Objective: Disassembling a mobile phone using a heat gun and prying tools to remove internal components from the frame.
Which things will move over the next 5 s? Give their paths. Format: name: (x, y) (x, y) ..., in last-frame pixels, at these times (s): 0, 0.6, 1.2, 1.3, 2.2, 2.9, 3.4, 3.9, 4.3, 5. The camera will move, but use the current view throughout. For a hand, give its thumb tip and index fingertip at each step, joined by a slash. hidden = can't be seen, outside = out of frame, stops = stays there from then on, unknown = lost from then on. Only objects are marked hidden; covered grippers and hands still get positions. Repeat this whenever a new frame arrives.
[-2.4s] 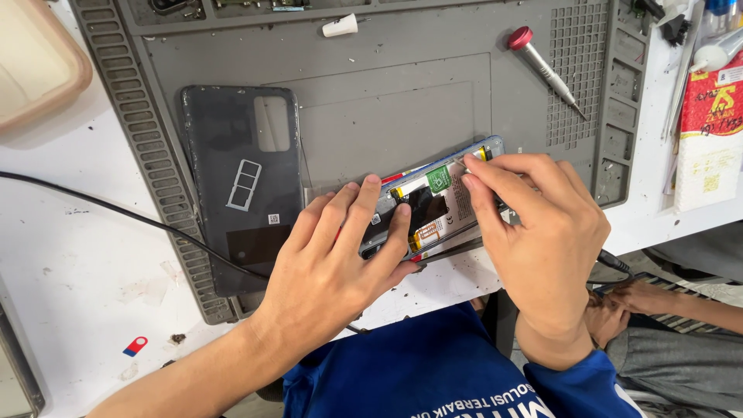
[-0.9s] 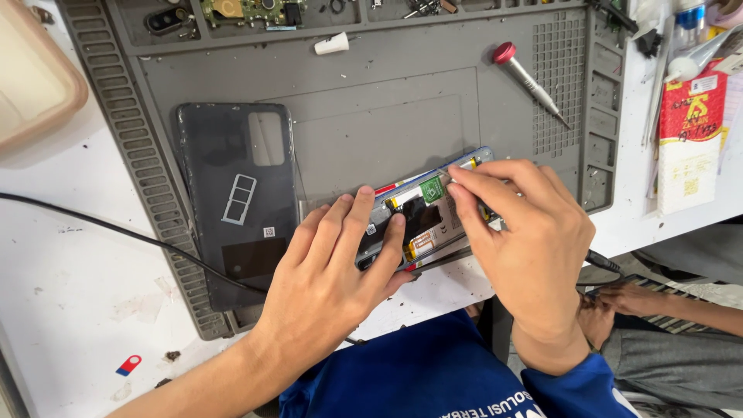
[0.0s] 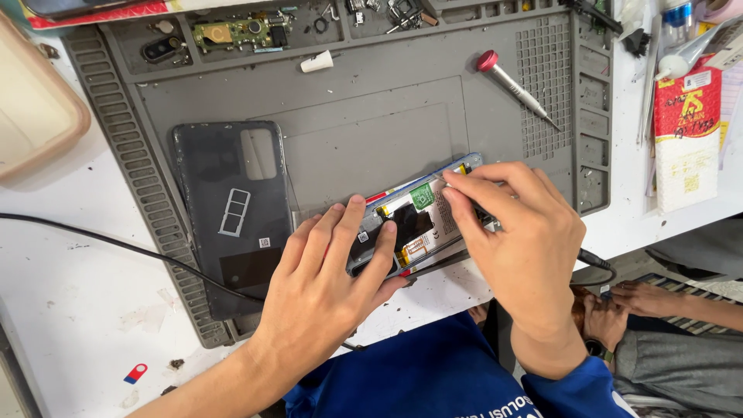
corded pen-shaped rotary tool: (514, 229) (510, 232) (538, 213) (554, 203) (535, 151) (541, 153) (542, 158) (550, 157) (564, 150) (576, 154)
left hand: (412, 271)/(388, 229) (410, 271)/(387, 228) (406, 279)/(389, 231) (411, 294)/(388, 222) (439, 254)/(409, 191) (422, 249)/(409, 187) (423, 252)/(409, 186) (419, 248)/(407, 188) (419, 249)/(408, 186) (453, 207)/(438, 175)
right hand: (453, 181)/(450, 176) (452, 183)/(449, 178) (483, 171)/(480, 167) (506, 164)/(503, 163) (460, 164)/(463, 174) (462, 163)/(460, 175) (467, 162)/(460, 176) (469, 154)/(469, 167) (488, 140)/(485, 154) (484, 152)/(492, 156)

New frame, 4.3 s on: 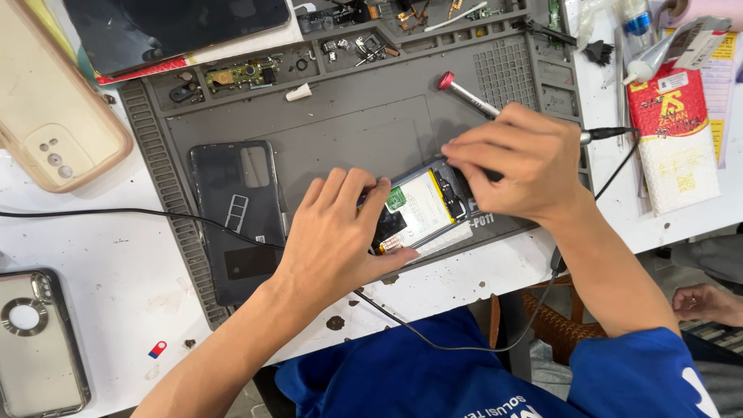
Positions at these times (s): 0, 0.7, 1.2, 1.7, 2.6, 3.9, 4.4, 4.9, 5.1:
corded pen-shaped rotary tool: (522, 149) (531, 151) (517, 148) (523, 143) (539, 144) (521, 156) (512, 140) (522, 140) (520, 141)
left hand: (402, 245)/(386, 187) (431, 207)/(413, 177) (429, 203)/(415, 175) (401, 177)/(405, 129) (393, 139)/(382, 130) (398, 136)/(386, 138) (417, 211)/(409, 174) stops
right hand: (455, 144)/(454, 157) (449, 154)/(456, 157) (440, 151)/(442, 159) (446, 143)/(449, 151) (467, 141)/(476, 149) (453, 163)/(454, 168) (447, 143)/(441, 156) (454, 139)/(453, 147) (455, 143)/(451, 154)

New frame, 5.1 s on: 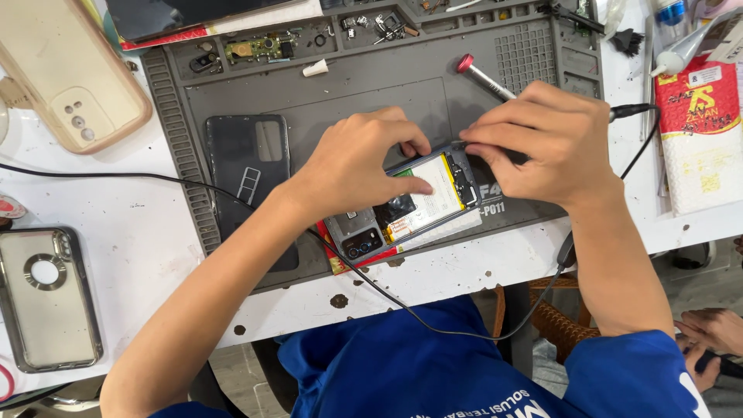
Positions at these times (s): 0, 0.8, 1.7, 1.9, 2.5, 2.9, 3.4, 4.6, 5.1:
opened phone with exposed battery: (403, 202) (384, 211) (402, 210) stops
corded pen-shaped rotary tool: (539, 127) (460, 150) (438, 163) (436, 163) (438, 162) (434, 162) (431, 160) (449, 150) (443, 154)
left hand: (430, 191)/(422, 158) (334, 154)/(317, 169) (358, 221)/(331, 196) (360, 221)/(327, 195) (358, 220)/(332, 195) stops
right hand: (471, 127)/(467, 137) (380, 168)/(391, 166) (375, 167)/(373, 182) (371, 169)/(371, 181) (370, 171)/(374, 178) (370, 173)/(371, 179) (366, 170)/(367, 176) (389, 161)/(388, 174) (385, 165)/(385, 177)

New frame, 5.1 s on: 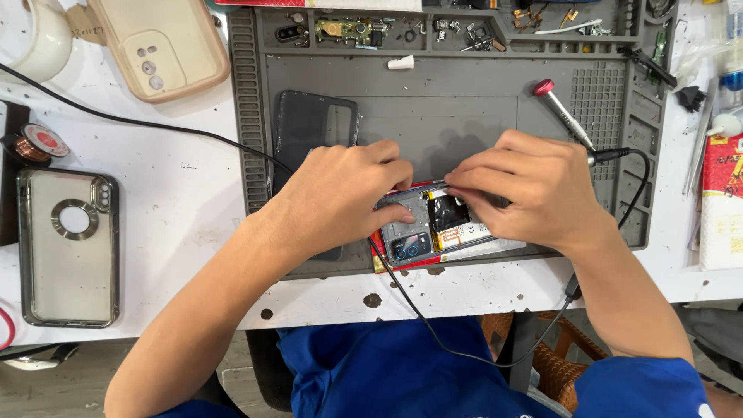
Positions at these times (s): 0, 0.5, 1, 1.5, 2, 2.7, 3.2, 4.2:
corded pen-shaped rotary tool: (522, 170) (521, 174) (524, 174) (529, 175) (531, 172) (540, 169) (545, 166) (558, 165)
left hand: (411, 219)/(391, 189) (410, 220)/(390, 190) (408, 218)/(421, 191) stops
right hand: (457, 170)/(454, 182) (452, 172)/(450, 182) (459, 174)/(456, 182) (460, 175)/(454, 181) (462, 173)/(459, 179) (471, 171)/(470, 177) (472, 171)/(475, 175) (489, 166)/(485, 176)

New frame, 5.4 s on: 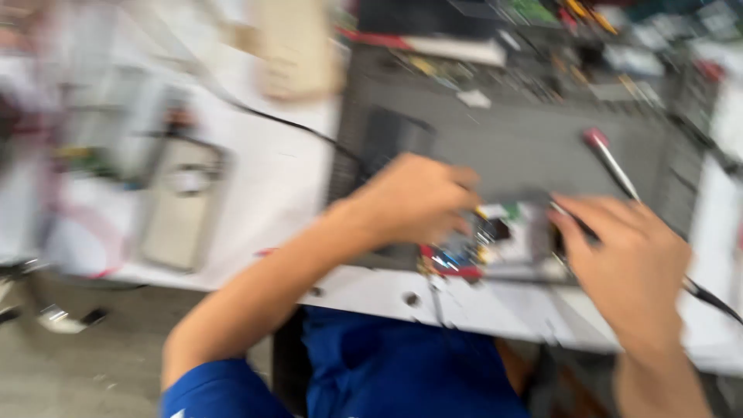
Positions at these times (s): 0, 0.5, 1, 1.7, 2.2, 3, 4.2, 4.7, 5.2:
corded pen-shaped rotary tool: (625, 251) (567, 243) (559, 237) (562, 239) (572, 229) (590, 219) (595, 223) (588, 216) (587, 209)
left hand: (462, 225)/(454, 214) (462, 237)/(441, 228) (419, 207)/(436, 233) (422, 205)/(437, 230) (419, 208)/(440, 232) (422, 206)/(439, 230) (419, 204)/(439, 222) (419, 207)/(439, 226) (417, 211)/(438, 224)
right hand: (563, 205)/(558, 200) (508, 207)/(508, 207) (506, 204)/(505, 205) (508, 204)/(508, 206) (505, 200)/(507, 210) (517, 196)/(521, 203) (531, 202)/(535, 202) (518, 201)/(523, 202) (515, 197)/(520, 203)

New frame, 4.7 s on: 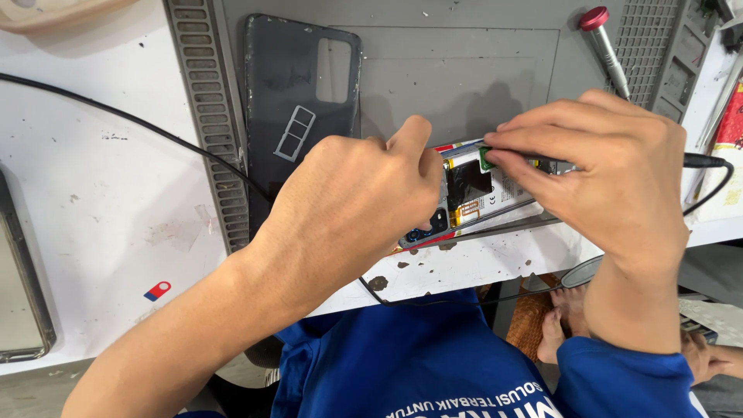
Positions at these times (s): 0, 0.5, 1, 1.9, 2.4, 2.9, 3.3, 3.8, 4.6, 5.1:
corded pen-shaped rotary tool: (584, 154) (582, 143) (599, 130) (556, 128) (519, 141) (505, 154) (511, 159) (503, 162) (505, 177) (493, 170)
left hand: (350, 173)/(384, 201) (349, 179)/(383, 197) (348, 176)/(382, 198) (409, 211)/(382, 177) (391, 211)/(352, 160) (393, 211)/(353, 159) (394, 211)/(355, 155) (396, 213)/(358, 155) (390, 205)/(359, 159) (366, 194)/(361, 162)
right hand: (485, 138)/(493, 139) (481, 133)/(488, 140) (496, 125)/(499, 132) (456, 135)/(462, 143) (417, 149)/(428, 163) (412, 152)/(416, 166) (417, 151)/(425, 163) (407, 152)/(415, 164) (423, 149)/(417, 167) (397, 165)/(400, 173)

